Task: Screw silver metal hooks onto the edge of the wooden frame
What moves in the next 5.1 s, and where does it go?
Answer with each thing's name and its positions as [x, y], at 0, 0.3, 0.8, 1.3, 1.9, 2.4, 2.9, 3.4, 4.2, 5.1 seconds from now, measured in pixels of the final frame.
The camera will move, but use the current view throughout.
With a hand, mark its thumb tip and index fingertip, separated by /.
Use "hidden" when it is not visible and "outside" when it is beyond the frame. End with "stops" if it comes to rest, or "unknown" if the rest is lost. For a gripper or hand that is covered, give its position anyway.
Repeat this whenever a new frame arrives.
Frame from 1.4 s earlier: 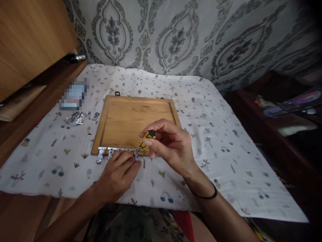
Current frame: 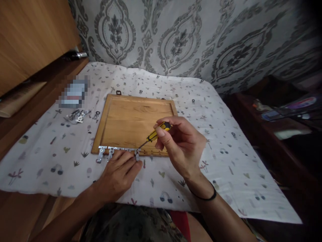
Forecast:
right hand: [156, 127]/[159, 123] [151, 128]/[152, 124] [142, 138]/[153, 135] [145, 141]/[149, 134] [152, 135]/[146, 127] [149, 134]/[140, 129] [147, 141]/[139, 136] [145, 141]/[142, 138] [135, 137]/[148, 136] [143, 138]/[140, 139]

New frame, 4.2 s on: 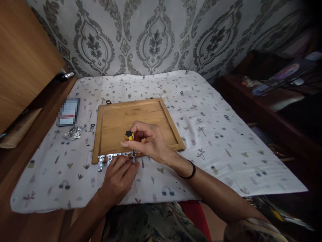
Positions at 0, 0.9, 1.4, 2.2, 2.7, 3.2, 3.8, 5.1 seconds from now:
yellow and black screwdriver: [131, 141] [131, 140] [132, 141] [131, 141] [131, 142] [130, 143] [139, 138] [134, 143]
right hand: [118, 144]/[134, 140] [124, 144]/[127, 144] [124, 144]/[122, 140] [118, 144]/[134, 143] [119, 144]/[129, 143] [121, 147]/[131, 147] [130, 135]/[139, 138] [127, 149]/[128, 137]

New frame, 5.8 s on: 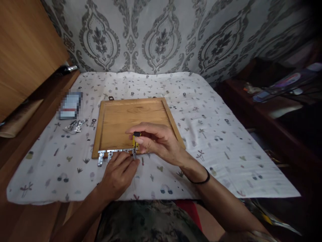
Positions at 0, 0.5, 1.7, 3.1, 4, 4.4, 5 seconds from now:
right hand: [134, 140]/[128, 136] [132, 142]/[128, 137] [127, 140]/[137, 145] [128, 142]/[125, 137] [127, 139]/[131, 137] [129, 143]/[128, 139] [131, 141]/[127, 136]

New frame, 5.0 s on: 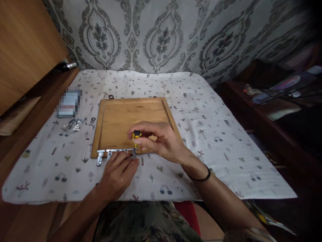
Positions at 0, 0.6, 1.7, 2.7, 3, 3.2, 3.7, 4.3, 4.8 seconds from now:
yellow and black screwdriver: [136, 141] [139, 137] [133, 141] [137, 141] [139, 137] [136, 140] [139, 139] [143, 141] [145, 143]
left hand: [136, 163]/[140, 162] [135, 163]/[139, 162] [135, 163]/[138, 163] [127, 146]/[130, 140] [142, 135]/[143, 134] [139, 133]/[141, 132] [138, 131]/[141, 130] [144, 121]/[148, 126] [148, 113]/[148, 119]
right hand: [132, 141]/[127, 136] [123, 141]/[125, 139] [133, 113]/[122, 135] [144, 118]/[117, 124] unknown

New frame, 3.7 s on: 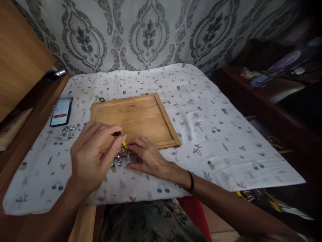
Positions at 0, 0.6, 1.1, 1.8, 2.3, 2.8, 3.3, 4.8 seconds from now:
yellow and black screwdriver: [122, 141] [125, 143] [127, 145] hidden hidden hidden hidden [127, 149]
left hand: [121, 133]/[123, 132] [125, 122]/[130, 127] [128, 114]/[128, 119] [138, 121]/[139, 128] [147, 122]/[143, 132] [145, 123]/[143, 133] [143, 125]/[140, 136] [120, 118]/[123, 134]

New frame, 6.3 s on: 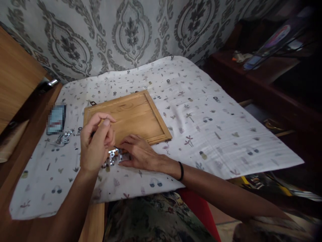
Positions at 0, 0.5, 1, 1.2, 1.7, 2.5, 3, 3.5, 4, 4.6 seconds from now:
yellow and black screwdriver: [111, 143] [106, 145] [108, 146] [107, 144] [99, 142] [102, 145] [105, 145] [107, 146] [105, 146] hidden
left hand: [113, 117]/[114, 123] [103, 120]/[104, 126] [106, 120]/[109, 126] [110, 119]/[113, 125] [91, 114]/[100, 125] [92, 113]/[102, 125] [101, 115]/[109, 123] [108, 115]/[113, 126] [98, 116]/[103, 126] [110, 120]/[117, 129]

